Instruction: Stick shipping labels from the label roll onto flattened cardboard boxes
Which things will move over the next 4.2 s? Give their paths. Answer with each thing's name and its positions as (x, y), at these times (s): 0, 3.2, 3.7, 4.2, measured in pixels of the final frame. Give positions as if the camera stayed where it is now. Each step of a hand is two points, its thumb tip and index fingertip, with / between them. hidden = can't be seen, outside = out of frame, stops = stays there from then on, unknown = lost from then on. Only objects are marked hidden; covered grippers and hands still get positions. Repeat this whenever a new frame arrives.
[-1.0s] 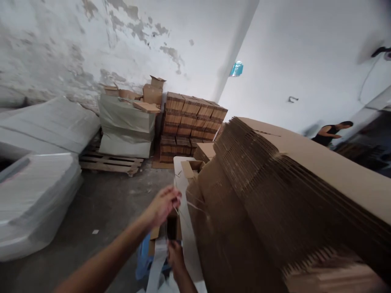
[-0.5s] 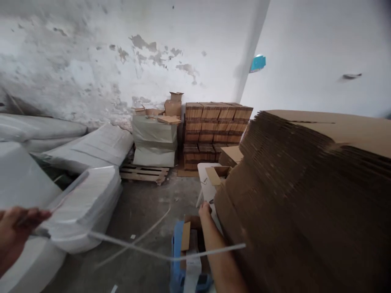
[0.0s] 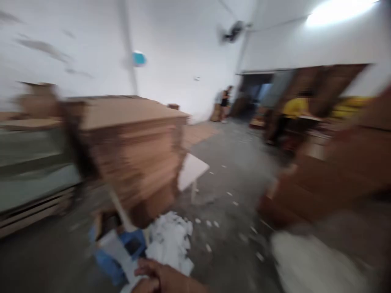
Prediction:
white shipping label strip: (119, 252) (119, 252) (102, 258) (61, 270)
right hand: outside/(143, 262) (230, 274)/(227, 274) unknown

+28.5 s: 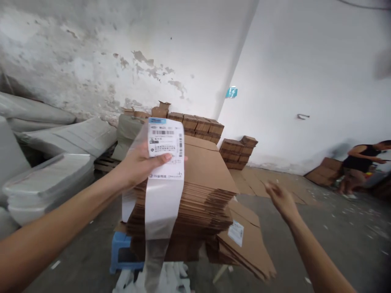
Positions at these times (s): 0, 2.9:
white shipping label strip: (164, 187) (147, 206)
left hand: (177, 156)/(180, 144) (156, 163)/(153, 173)
right hand: (263, 187)/(263, 183) (222, 170)/(225, 174)

